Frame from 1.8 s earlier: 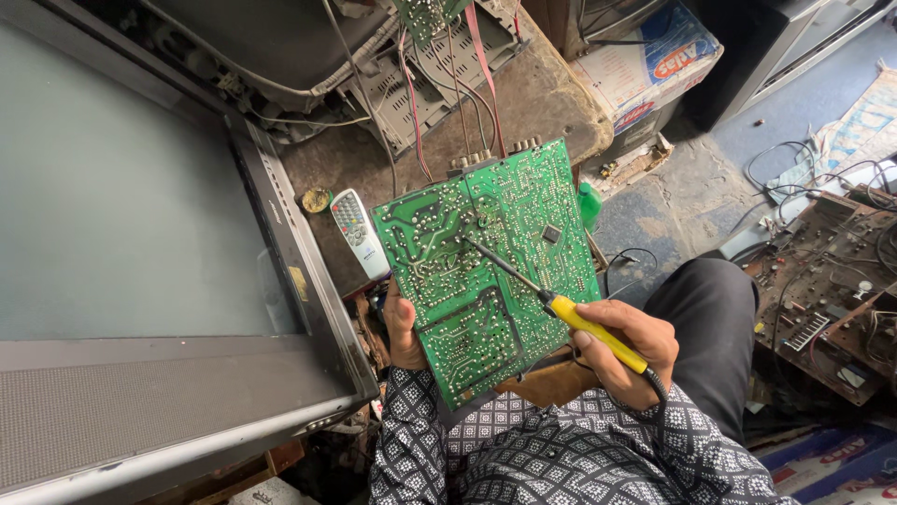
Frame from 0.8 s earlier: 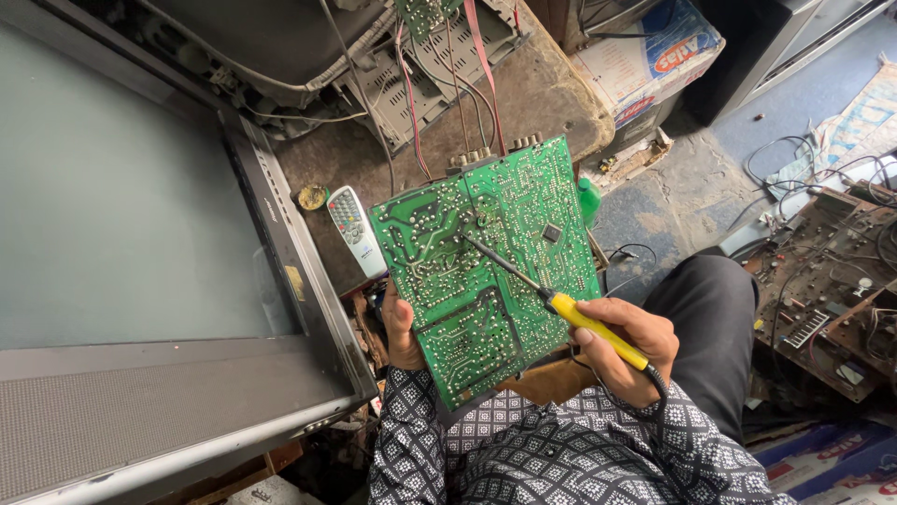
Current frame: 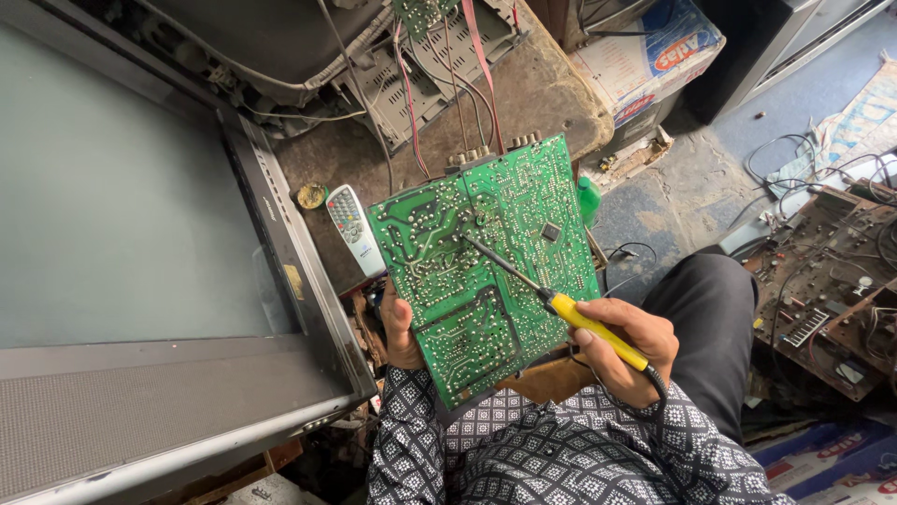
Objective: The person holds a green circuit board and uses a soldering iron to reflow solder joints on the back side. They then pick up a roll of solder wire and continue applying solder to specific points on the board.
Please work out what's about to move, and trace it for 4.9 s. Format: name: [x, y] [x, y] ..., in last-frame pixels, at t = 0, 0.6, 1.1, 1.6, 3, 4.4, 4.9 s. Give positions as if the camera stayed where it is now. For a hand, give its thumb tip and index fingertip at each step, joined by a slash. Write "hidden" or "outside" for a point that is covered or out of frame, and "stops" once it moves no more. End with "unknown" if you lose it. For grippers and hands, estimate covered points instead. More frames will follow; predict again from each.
yellow-handled soldering iron: [563, 306] [562, 307] [578, 298] [590, 283] [585, 277] [593, 261] [594, 260]
right hand: [580, 328]/[580, 304] [581, 330]/[581, 305] [599, 322]/[599, 296] [614, 301]/[608, 279] [616, 283]/[604, 270] [619, 282]/[617, 258] [621, 281]/[618, 257]

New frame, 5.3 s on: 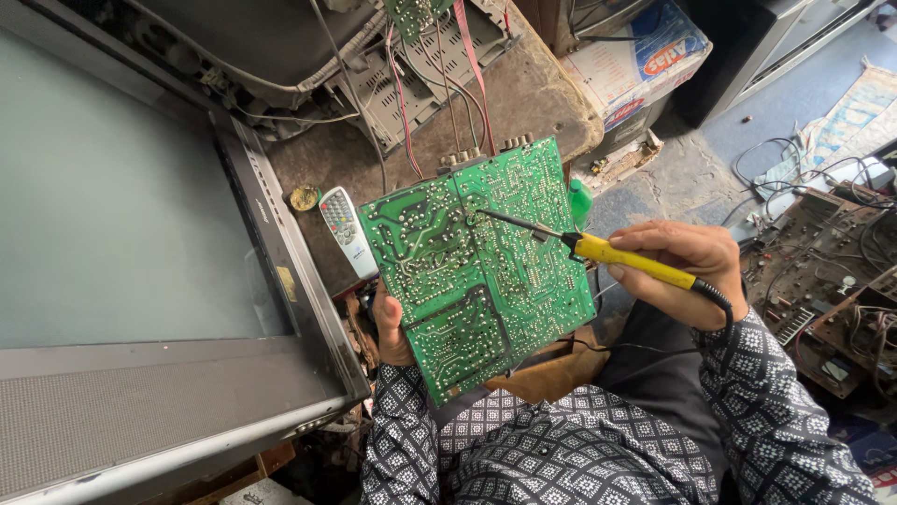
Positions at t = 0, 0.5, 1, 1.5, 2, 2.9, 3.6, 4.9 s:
yellow-handled soldering iron: [594, 248] [591, 241] [595, 234] [680, 276] [698, 293] [575, 339] [561, 330] [562, 331]
left hand: [388, 301]/[414, 255] [389, 303]/[412, 254] [390, 303]/[413, 255] [395, 300]/[416, 249] [384, 298]/[406, 248] [381, 288]/[436, 256] [382, 294]/[436, 261] [381, 297]/[435, 268]
right hand: [619, 267]/[615, 246] [619, 262]/[613, 235] [624, 253]/[618, 227] [730, 293]/[713, 281] [718, 359]/[706, 314] [587, 364]/[594, 337] [574, 350]/[573, 326] [575, 346]/[574, 324]

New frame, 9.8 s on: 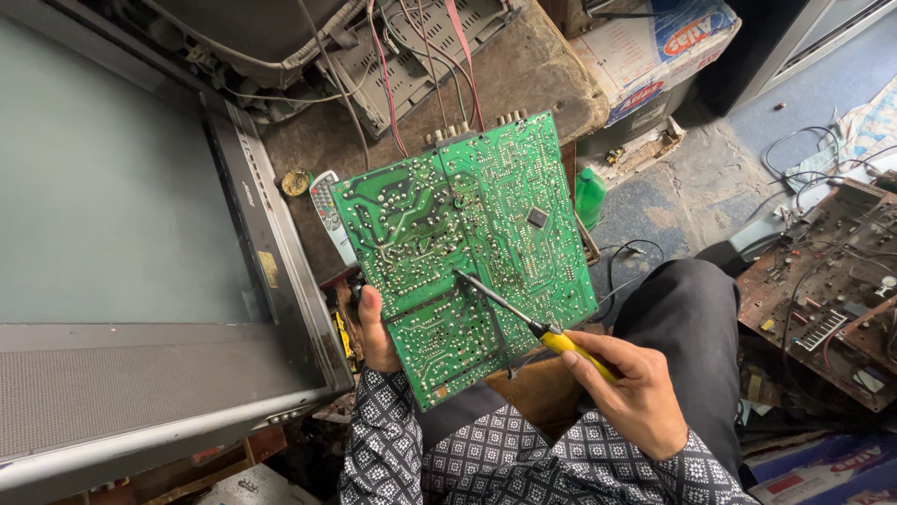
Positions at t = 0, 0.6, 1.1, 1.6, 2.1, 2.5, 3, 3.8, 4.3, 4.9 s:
yellow-handled soldering iron: [552, 338] [558, 340] [561, 339] [592, 328] [567, 341] [570, 357] [565, 352] [555, 336] [555, 336] [569, 337]
left hand: [362, 287]/[417, 256] [365, 288]/[422, 259] [366, 287]/[422, 259] [369, 286]/[430, 255] [380, 283]/[439, 254] stops
right hand: [569, 357]/[567, 334] [575, 359]/[573, 335] [578, 358]/[575, 334] [610, 353]/[608, 329] [587, 362]/[588, 338] [594, 378]/[593, 352] [586, 375]/[587, 347] [575, 355]/[572, 331] [576, 357]/[572, 332] [586, 356]/[586, 330]

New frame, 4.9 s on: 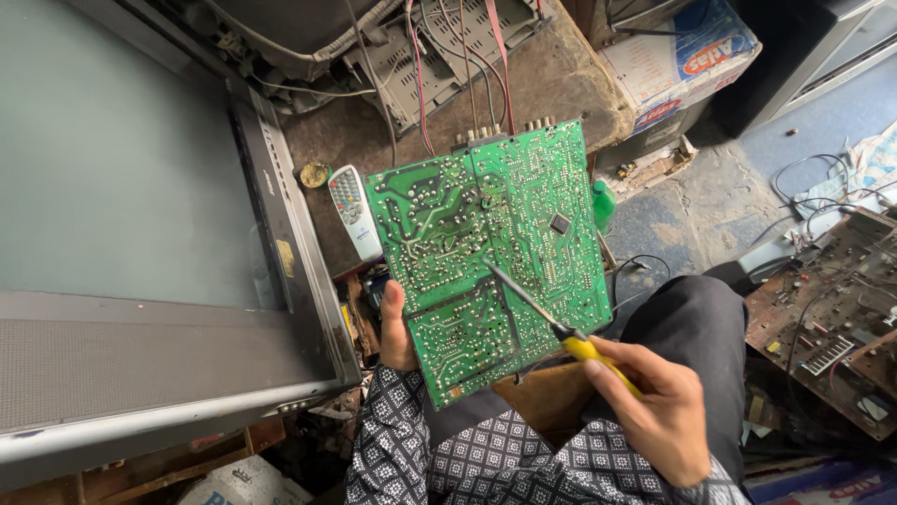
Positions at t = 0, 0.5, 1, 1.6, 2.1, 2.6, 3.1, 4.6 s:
green circuit board: [491, 257] [494, 254] [495, 254] [492, 254] [492, 253] [496, 252] stops
yellow-handled soldering iron: [573, 344] [568, 334] [582, 330] [560, 342] [555, 338] [556, 347] [615, 354] [570, 325]
left hand: [386, 283]/[443, 257] [394, 281]/[450, 256] [395, 280]/[449, 256] [394, 283]/[448, 259] [391, 282]/[448, 258] [394, 277]/[453, 253] [397, 267]/[456, 247] [399, 278]/[457, 255]
right hand: [590, 364]/[591, 338] [588, 365]/[594, 334] [597, 361]/[607, 334] [582, 366]/[580, 340] [573, 366]/[577, 341] [575, 375]/[578, 351] [633, 383]/[640, 355] [588, 350]/[591, 324]

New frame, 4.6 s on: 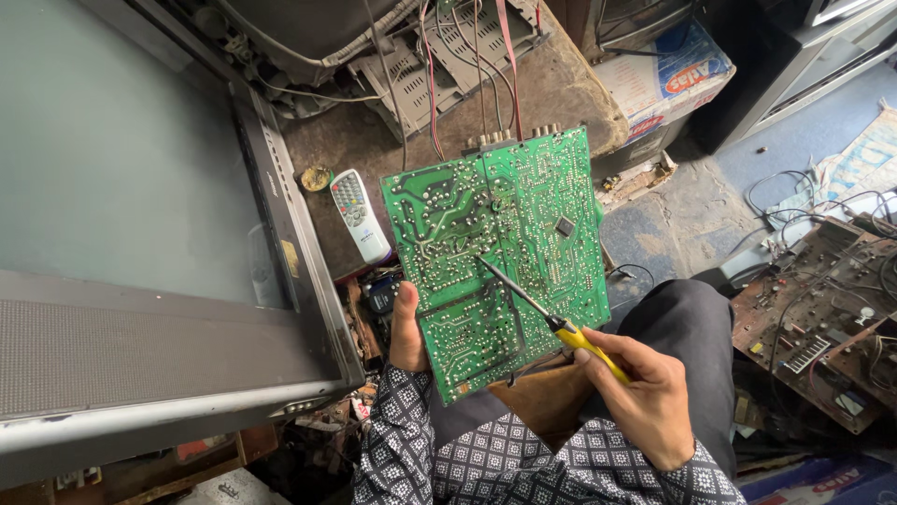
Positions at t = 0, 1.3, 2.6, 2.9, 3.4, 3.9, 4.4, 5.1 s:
yellow-handled soldering iron: [565, 331] [579, 319] [563, 319] [562, 319] [571, 315] [562, 318] stops
right hand: [582, 356]/[584, 331] [598, 344]/[605, 317] [579, 344]/[586, 319] [579, 346]/[584, 318] [589, 342]/[594, 314] [581, 345]/[586, 319] stops

